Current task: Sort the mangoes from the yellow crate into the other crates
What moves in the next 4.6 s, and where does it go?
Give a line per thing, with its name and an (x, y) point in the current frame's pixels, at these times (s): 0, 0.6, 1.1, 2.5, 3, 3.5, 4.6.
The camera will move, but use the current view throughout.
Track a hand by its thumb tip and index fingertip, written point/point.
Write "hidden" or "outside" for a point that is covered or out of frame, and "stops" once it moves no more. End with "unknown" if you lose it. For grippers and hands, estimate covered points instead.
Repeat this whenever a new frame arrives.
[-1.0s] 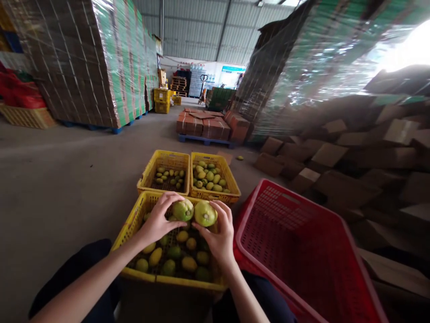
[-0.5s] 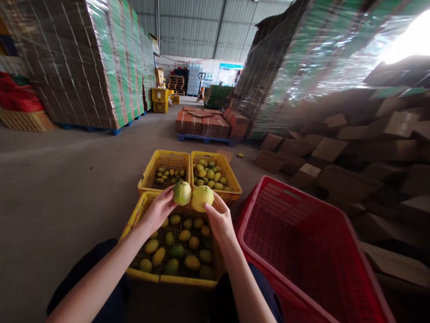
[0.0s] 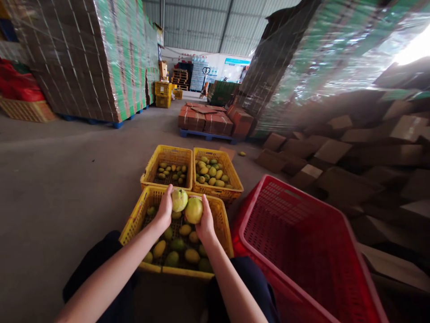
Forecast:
pale yellow mango: (194, 210) (196, 209) (195, 210) (200, 199) (205, 202) (238, 212) (194, 258)
left hand: (173, 184)/(179, 189) (179, 184)/(184, 190) (174, 185)/(183, 193) (173, 180)/(177, 181) (177, 181)/(183, 179) unknown
right hand: (202, 195)/(193, 197) (207, 202)/(194, 200) (205, 203)/(192, 200) (209, 191)/(200, 188) (216, 191)/(208, 185) (245, 203)/(238, 196) (194, 234)/(192, 244)

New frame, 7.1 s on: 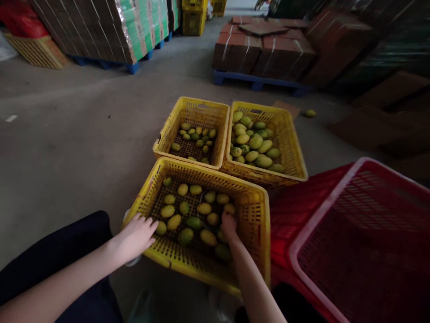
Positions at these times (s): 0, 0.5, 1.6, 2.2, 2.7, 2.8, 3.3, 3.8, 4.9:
round yellow mango: (167, 211) (167, 211) hidden (203, 180) (208, 247) (200, 247) (207, 283) (203, 247) (182, 244)
dark green mango: hidden hidden (294, 243) (312, 267) (284, 276) (279, 275) (270, 299) (265, 291) (215, 259)
left hand: (152, 236)/(158, 224) (146, 242)/(150, 230) unknown
right hand: (221, 221)/(222, 213) (213, 228)/(215, 220) (317, 250)/(297, 227) (313, 298)/(327, 242) (248, 292)/(290, 245) (246, 290)/(289, 249) (235, 297)/(273, 273) (278, 311)/(271, 253) (252, 240)/(220, 235)

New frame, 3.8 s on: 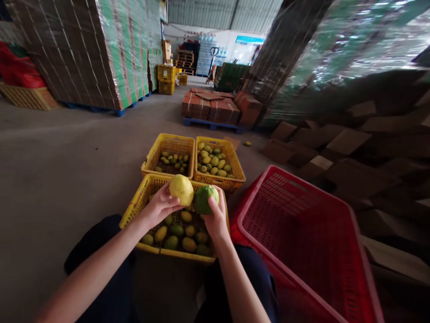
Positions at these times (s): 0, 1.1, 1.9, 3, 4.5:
round yellow mango: (181, 190) (172, 198) (174, 193) (174, 198) (142, 189)
dark green mango: (206, 199) (189, 204) (191, 202) (195, 201) (184, 227)
left hand: (181, 195)/(182, 180) (168, 177)/(176, 185) (171, 182)/(178, 183) (167, 183)/(175, 188) (135, 182)/(142, 176)
right hand: (206, 197)/(208, 189) (202, 188)/(190, 193) (201, 187)/(193, 191) (202, 192)/(191, 191) (180, 200)/(179, 203)

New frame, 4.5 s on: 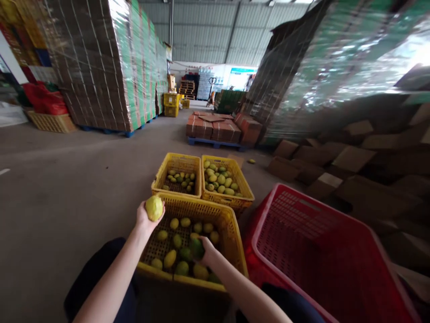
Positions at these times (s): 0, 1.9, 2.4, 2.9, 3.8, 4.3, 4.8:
oval yellow mango: (170, 259) (170, 259) (170, 259) (175, 245) (233, 237) (241, 247) (234, 250)
right hand: (192, 219)/(190, 223) (207, 241)/(203, 240) (224, 226)/(221, 225) (225, 222)/(222, 223) (232, 219)/(233, 223) (238, 228)/(238, 231) (233, 230)/(230, 232)

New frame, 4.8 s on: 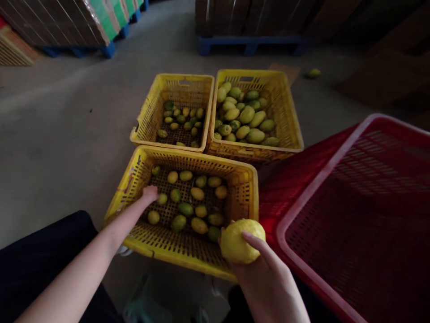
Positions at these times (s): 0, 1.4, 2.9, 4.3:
oval yellow mango: (242, 241) (227, 217) (197, 197) (179, 208)
small yellow-green mango: hidden (157, 206) (99, 228) (111, 224)
left hand: (160, 191)/(159, 189) (172, 238)/(170, 198) (120, 259)/(97, 194) (95, 167)/(126, 199)
right hand: (245, 229)/(239, 221) (184, 282)/(237, 217) (165, 229)/(193, 210) (167, 221)/(155, 208)

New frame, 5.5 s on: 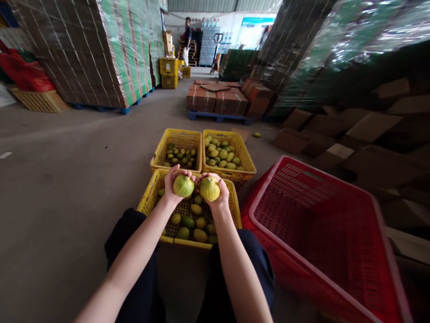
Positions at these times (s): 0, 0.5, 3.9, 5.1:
left hand: (180, 165)/(182, 173) (180, 172)/(183, 167) (240, 236)/(244, 241) (163, 222)/(159, 224)
right hand: (217, 174)/(209, 175) (213, 174)/(208, 168) (208, 201)/(210, 201) (199, 215)/(203, 208)

